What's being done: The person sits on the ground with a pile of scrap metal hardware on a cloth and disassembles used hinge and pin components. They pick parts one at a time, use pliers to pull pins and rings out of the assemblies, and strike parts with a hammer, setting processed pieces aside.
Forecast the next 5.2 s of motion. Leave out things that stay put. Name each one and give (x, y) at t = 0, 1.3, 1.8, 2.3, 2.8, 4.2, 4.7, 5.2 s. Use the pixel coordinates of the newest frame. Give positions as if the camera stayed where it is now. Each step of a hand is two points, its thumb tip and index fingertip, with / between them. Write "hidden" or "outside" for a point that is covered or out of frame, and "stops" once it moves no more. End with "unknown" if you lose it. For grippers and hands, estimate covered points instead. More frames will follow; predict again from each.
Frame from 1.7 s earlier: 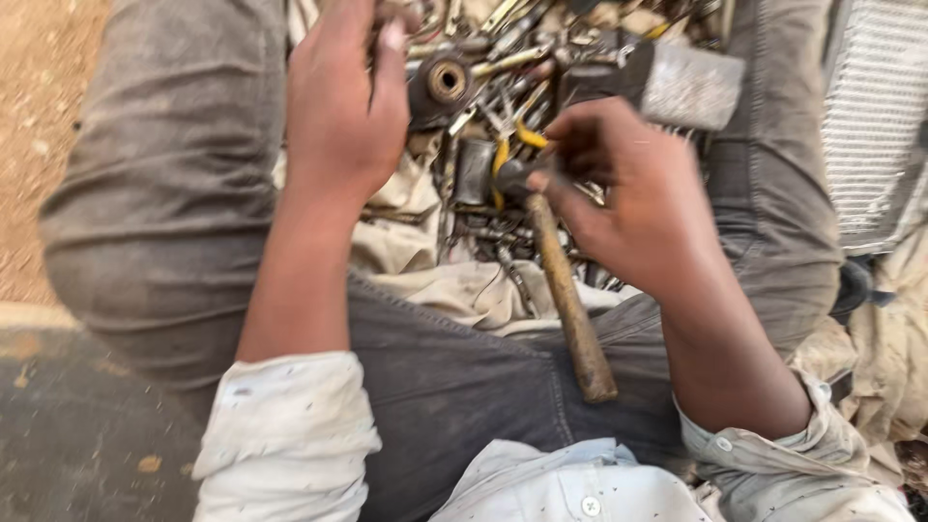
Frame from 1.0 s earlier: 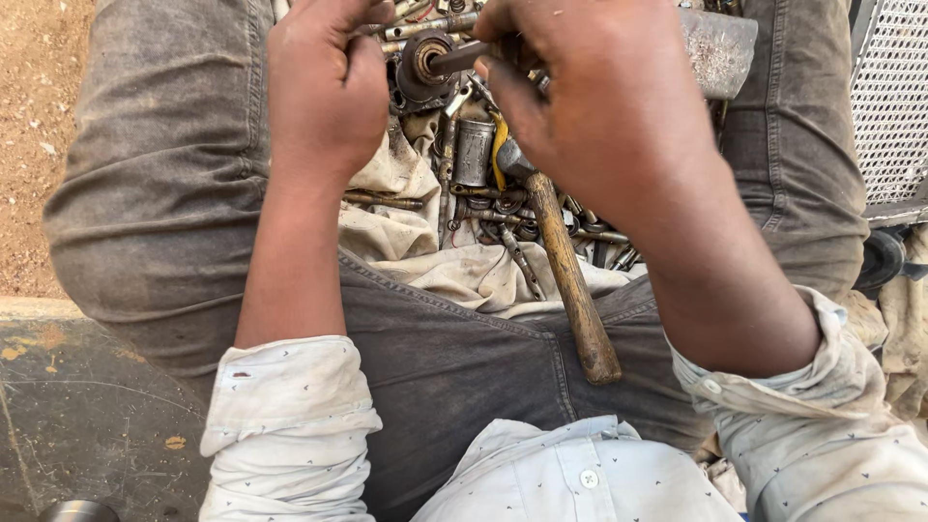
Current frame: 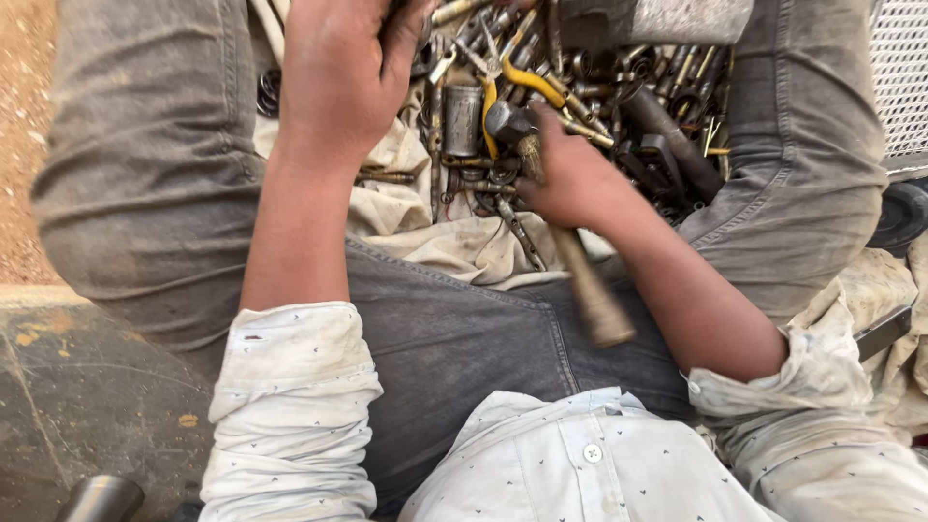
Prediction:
wooden-handled hammer: (554, 210) (595, 96) (505, 76) stops
dark steel punch: hidden hidden outside (342, 20) hidden (387, 166) stops
rusty round bearing: hidden hidden hidden hidden hidden hidden (522, 113) (500, 104)
short dark metal tube: hidden hidden hidden (430, 121) (493, 71) hidden hidden hidden
left hand: (420, 3)/(413, 5) outside outside (361, 17)/(341, 39) (393, 160)/(364, 142) (402, 94)/(384, 5) (519, 119)/(514, 99) (511, 115)/(482, 40)
right hand: (522, 188)/(544, 97) (537, 82)/outside (407, 113)/outside (480, 151)/(465, 17) (481, 130)/(487, 19) outside (530, 149)/(542, 99) (517, 156)/(514, 51)

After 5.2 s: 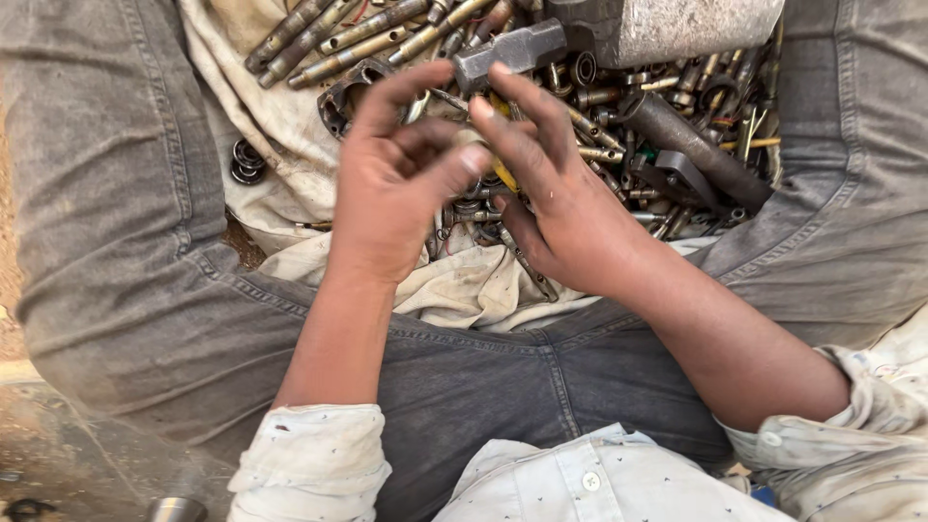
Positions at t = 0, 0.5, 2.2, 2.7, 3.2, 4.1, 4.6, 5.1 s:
long dark steel pipe: (699, 149) (699, 149) (699, 149) (699, 149) (699, 149) (699, 149) (661, 87) (722, 177)
rusty round bearing: (473, 145) (445, 114) hidden hidden hidden hidden hidden hidden
dark notched metal housing: (352, 99) (352, 99) (352, 99) (352, 99) (352, 99) (301, 35) hidden hidden
short silver metal cylinder: (440, 158) (440, 158) (440, 158) (440, 158) (440, 158) (617, 146) (559, 130) (559, 130)
left hand: (488, 154)/(446, 71) (460, 133)/(399, 32) (869, 488)/(870, 478) (379, 426)/(382, 351) unknown
right hand: (508, 189)/(473, 93) (502, 216)/(467, 138) unknown

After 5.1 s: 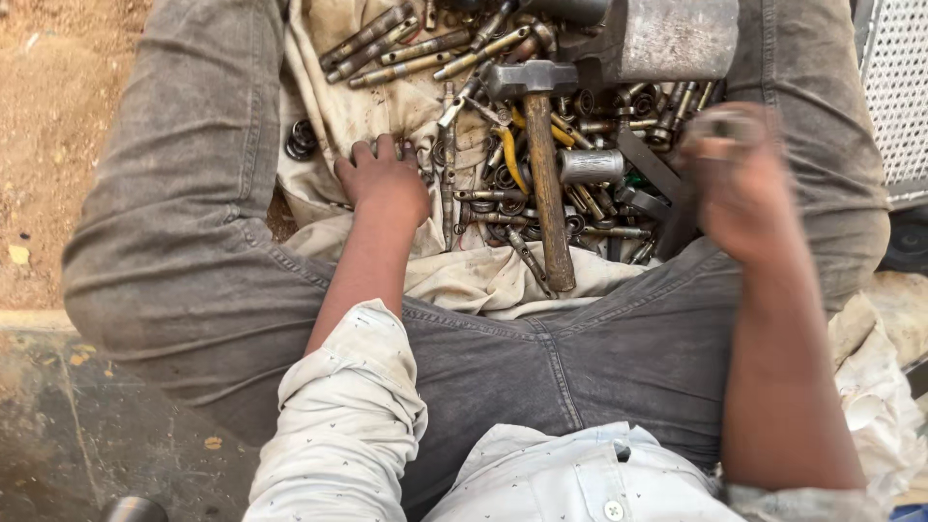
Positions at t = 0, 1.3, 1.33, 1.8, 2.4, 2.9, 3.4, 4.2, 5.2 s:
long dark steel pipe: (699, 181) (362, 169) (379, 162) (410, 123) (403, 125) (385, 157) (385, 138) (440, 152) (426, 159)
steel ball bearing: hidden hidden hidden hidden hidden hidden (614, 160) (452, 142) (439, 147)
left hand: (411, 191)/(408, 155) (242, 58)/(269, 93) (239, 73)/(271, 103) (307, 81)/(305, 134) (444, 170)/(407, 95) (439, 195)/(420, 144) (446, 169)/(424, 126) (479, 170)/(467, 128) (481, 212)/(466, 136)
right hand: (693, 124)/(697, 127) (296, 188)/(306, 171) (306, 177)/(331, 165) (347, 113)/(374, 110) (365, 150)/(388, 58) (605, 110)/(621, 86) (605, 172)/(609, 125) (480, 187)/(512, 77) (398, 200)/(376, 177)

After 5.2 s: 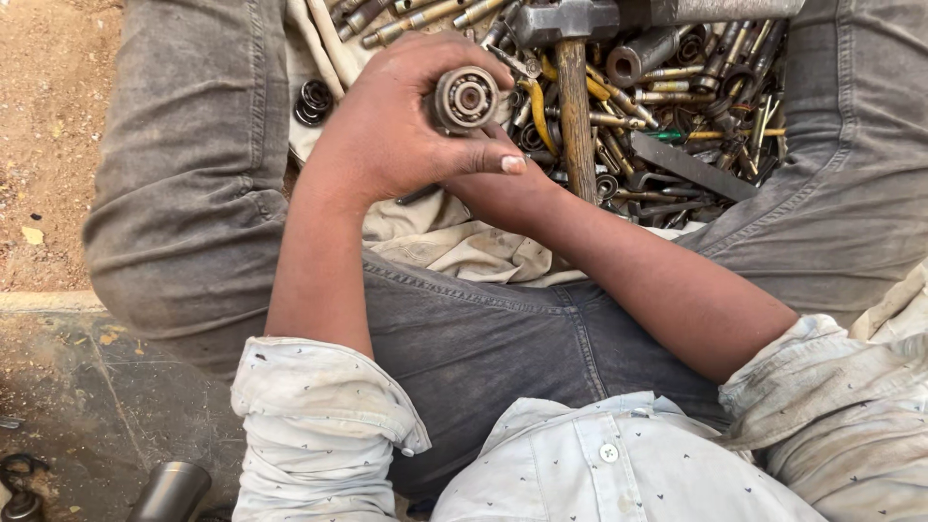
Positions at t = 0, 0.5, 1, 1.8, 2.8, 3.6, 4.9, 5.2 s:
wooden-handled hammer: (574, 113) (574, 113) (574, 113) (574, 113) (574, 113) (623, 134) outside (783, 182)
dark steel punch: (416, 194) (468, 173) (563, 134) (475, 79) (387, 38) (420, 57) (502, 28) (486, 28)
steel ball bearing: (467, 99) (461, 89) (457, 86) (437, 95) (470, 109) hidden hidden hidden
left hand: (514, 173)/(497, 85) (488, 70)/(491, 73) (453, 100)/(493, 50) (481, 175)/(517, 28) (455, 56)/(456, 68) (477, 42)/(462, 77) (543, 24)/(506, 60) (534, 20)/(504, 60)
right hand: (421, 159)/(396, 134) (459, 175)/(443, 155) (580, 98)/(588, 68) (480, 90)/(507, 58) (445, 136)/(433, 63) (570, 30)/outside outside (777, 92)/(672, 101)

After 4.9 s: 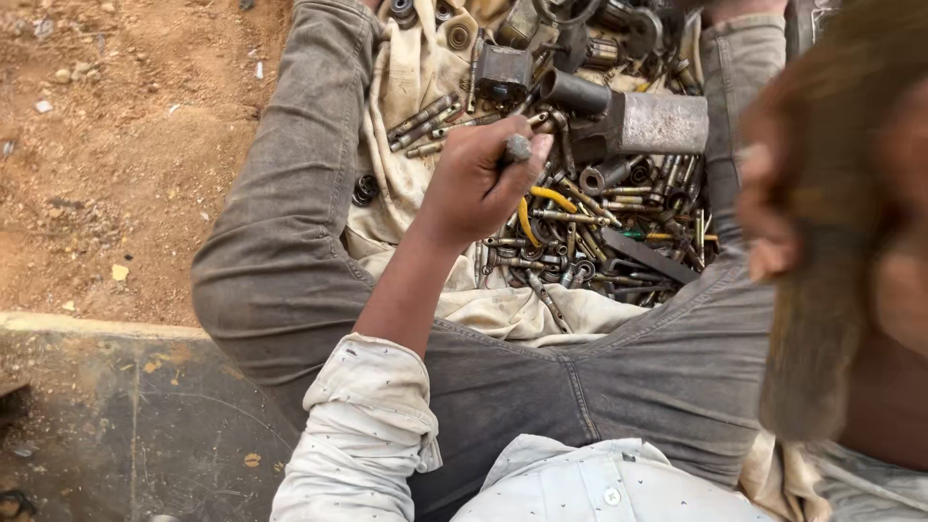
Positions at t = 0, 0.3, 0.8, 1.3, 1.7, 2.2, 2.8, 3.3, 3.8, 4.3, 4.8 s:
wooden-handled hammer: (829, 218) (691, 236) (706, 241) (713, 247) (693, 240) (664, 246) (572, 265) (663, 219) (660, 246) (564, 170) (564, 170)
dark steel punch: (516, 149) (507, 149) (512, 156) (531, 159) (502, 155) (464, 150) (419, 145) (505, 178) (459, 144) (425, 147) (424, 182)
long dark steel pipe: hidden hidden hidden hidden hidden hidden hidden hidden hidden (473, 225) (493, 208)
steel ball bearing: hidden hidden hidden hidden hidden hidden (474, 200) (481, 203) (488, 205) (495, 208) (528, 194)
left hand: (540, 150)/(516, 169) (535, 147)/(515, 168) (541, 152)/(522, 172) (554, 158)/(541, 173) (565, 167)/(556, 167) (558, 164)/(552, 168) (454, 136)/(460, 166) (539, 165)/(514, 184) (493, 135)/(486, 159) (445, 136)/(454, 166) (495, 175)/(467, 131)
right hand: (821, 151)/(722, 91) (665, 177)/(617, 187) (689, 178)/(651, 164) (704, 193)/(688, 194) (690, 225)/(672, 189) (676, 227)/(638, 143) (541, 237)/(562, 182) (659, 171)/(648, 126) (625, 217)/(642, 130) (467, 248)/(481, 183) (485, 247)/(502, 182)

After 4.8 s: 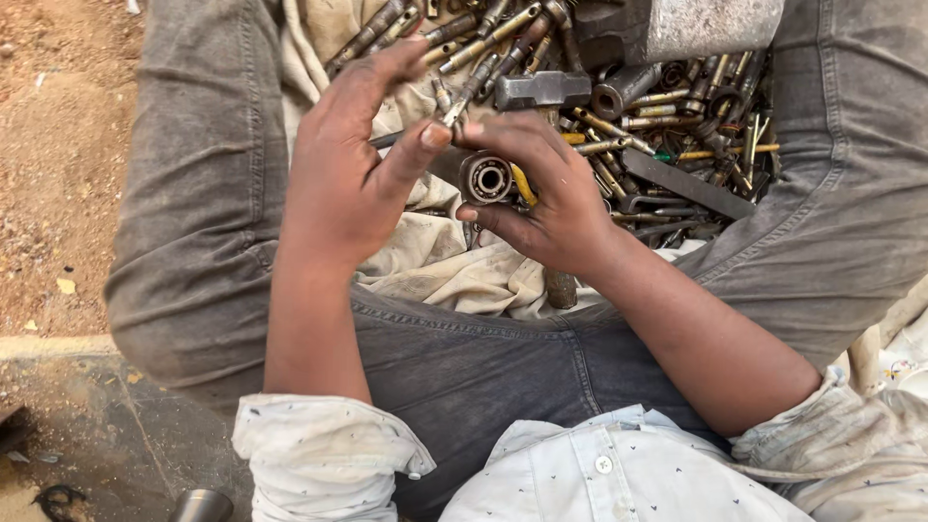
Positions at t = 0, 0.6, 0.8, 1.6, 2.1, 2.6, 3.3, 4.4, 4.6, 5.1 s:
long dark steel pipe: (461, 170) (499, 186) (510, 189) (490, 197) (459, 184) (473, 201) (471, 194) (449, 186) (457, 187) (466, 184)
steel ball bearing: (490, 180) (553, 114) (530, 130) (504, 140) (438, 100) (457, 109) (454, 131) (375, 112) hidden hidden
left hand: (447, 141)/(409, 60) (495, 134)/(484, 93) (529, 144)/(508, 107) (505, 134)/(480, 55) (461, 114)/(422, 33) (462, 119)/(416, 44) (469, 136)/(429, 54) (422, 131)/(386, 59) (427, 159)/(411, 107) (391, 51)/outside
right hand: (457, 219)/(467, 135) (560, 134)/(531, 97) (539, 127)/(531, 82) (513, 155)/(508, 75) (475, 186)/(477, 53) (472, 206)/(491, 97) (474, 183)/(486, 96) (491, 207)/(463, 182) (488, 196)/(483, 175) (476, 220)/(477, 147)

